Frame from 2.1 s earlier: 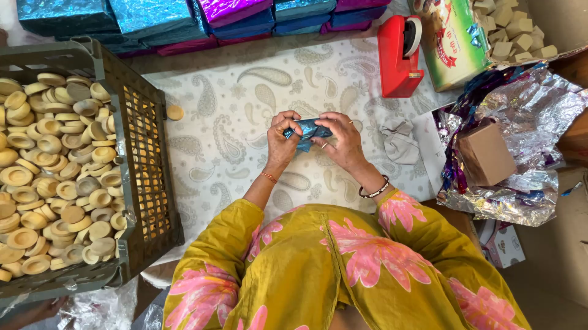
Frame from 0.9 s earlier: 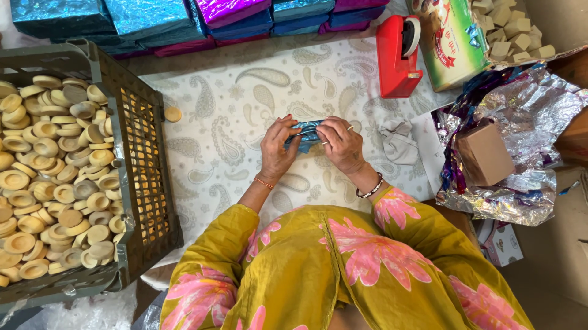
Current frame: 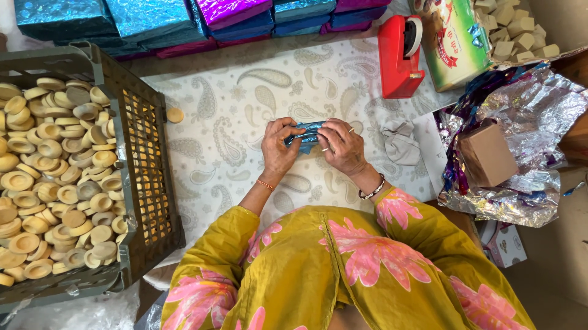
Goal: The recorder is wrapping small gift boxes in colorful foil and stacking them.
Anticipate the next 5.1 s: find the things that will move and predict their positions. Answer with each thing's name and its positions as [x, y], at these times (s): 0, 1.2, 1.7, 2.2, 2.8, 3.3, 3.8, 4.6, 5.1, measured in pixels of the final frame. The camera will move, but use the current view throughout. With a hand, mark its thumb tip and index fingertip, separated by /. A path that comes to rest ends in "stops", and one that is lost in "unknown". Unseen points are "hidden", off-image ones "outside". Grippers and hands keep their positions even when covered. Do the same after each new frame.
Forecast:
right hand: [320, 137]/[321, 131] [331, 139]/[330, 124] [321, 140]/[319, 128] [323, 140]/[320, 133] [421, 75]/[426, 70] [410, 74]/[409, 74] [414, 78]/[413, 77] [409, 86]/[412, 87] [395, 92]/[396, 94]

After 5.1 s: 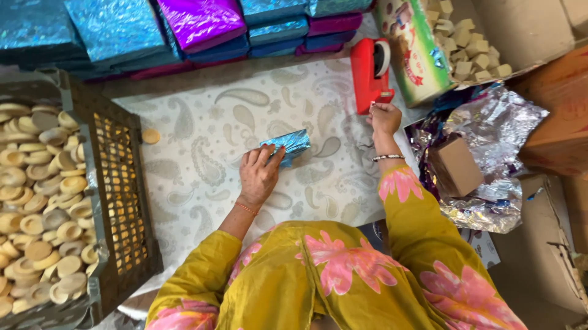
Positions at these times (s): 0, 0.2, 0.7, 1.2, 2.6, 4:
small box wrapped in blue foil: [287, 145] [286, 144] [281, 143] [279, 143] [287, 143] [294, 155]
left hand: [278, 157]/[283, 148] [279, 156]/[282, 148] [276, 161]/[284, 151] [277, 162]/[284, 152] [283, 160]/[267, 126] [271, 168]/[263, 139]
right hand: [371, 104]/[373, 106] [349, 113]/[349, 111] [293, 146]/[294, 147] [293, 150]/[299, 147] [318, 167]/[323, 162] [309, 169]/[308, 151]

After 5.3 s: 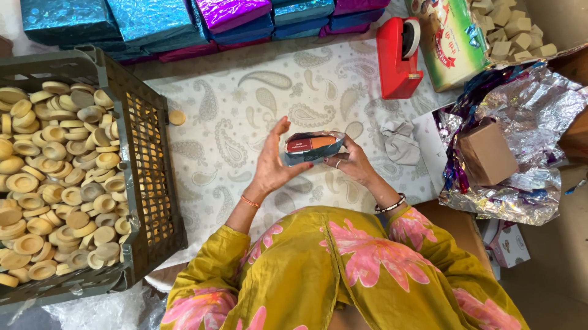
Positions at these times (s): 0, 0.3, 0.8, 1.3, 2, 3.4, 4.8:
left hand: [309, 166]/[284, 116] [310, 158]/[287, 121] [313, 149]/[294, 123] [312, 145]/[300, 137] [314, 147]/[302, 131] [294, 150]/[288, 152] [302, 154]/[306, 147]
right hand: [327, 162]/[329, 133] [324, 159]/[328, 134] [321, 145]/[326, 137] [332, 145]/[337, 142] [327, 145]/[334, 129] [329, 145]/[330, 133] [329, 149]/[326, 143]

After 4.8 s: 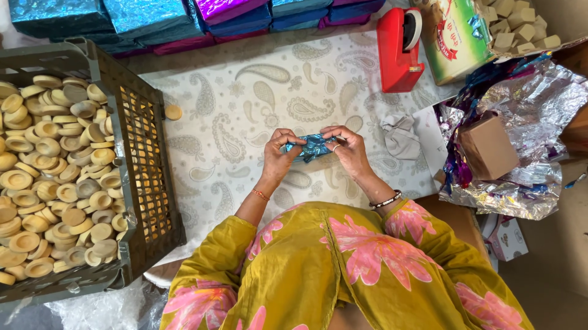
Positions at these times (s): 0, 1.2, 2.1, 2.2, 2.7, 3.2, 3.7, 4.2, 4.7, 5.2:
right hand: [327, 145]/[325, 139] [327, 145]/[325, 137] [326, 145]/[323, 142] [324, 148]/[322, 141] [325, 146]/[325, 138] [322, 144]/[326, 134] [324, 143]/[325, 139] [320, 147]/[323, 141] [325, 150]/[319, 143] [310, 151]/[314, 140]

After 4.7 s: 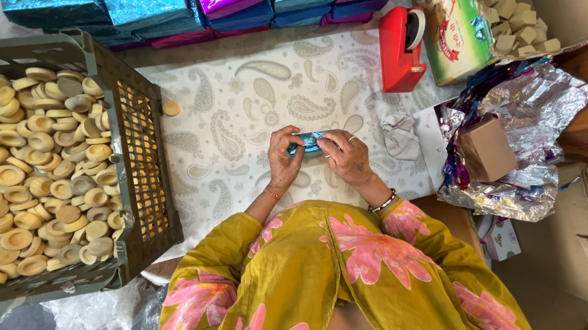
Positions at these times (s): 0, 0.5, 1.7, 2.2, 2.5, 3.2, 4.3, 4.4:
left hand: [302, 145]/[301, 142] [302, 146]/[297, 143] [306, 144]/[301, 140] [310, 146]/[305, 136] [312, 150]/[305, 143] [312, 150]/[304, 143] [288, 148]/[289, 129] [291, 150]/[293, 132]
right hand: [326, 149]/[321, 142] [311, 150]/[315, 139] [315, 142]/[318, 141] [318, 145]/[315, 140] [320, 152]/[317, 144] [329, 143]/[328, 137] [324, 154]/[310, 141] [324, 155]/[310, 142]

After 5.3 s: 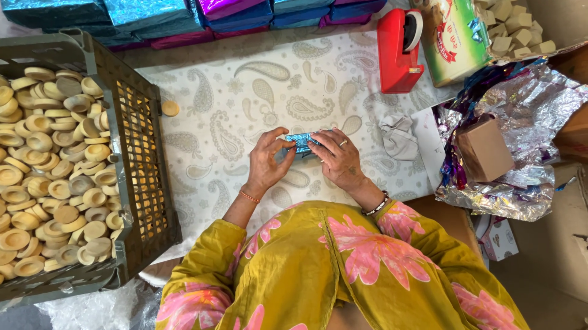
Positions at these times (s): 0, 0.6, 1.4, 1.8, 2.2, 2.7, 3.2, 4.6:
small box wrapped in blue foil: [301, 144] [304, 143] [310, 142] [309, 140] stops
left hand: [293, 150]/[291, 145] [299, 153]/[304, 142] stops
right hand: [324, 156]/[310, 143] [325, 154]/[311, 142] [403, 306]/[326, 268] [342, 283]/[305, 241] [329, 226]/[316, 200] [422, 59]/[424, 56] [411, 66]/[413, 70] [413, 79]/[418, 77]

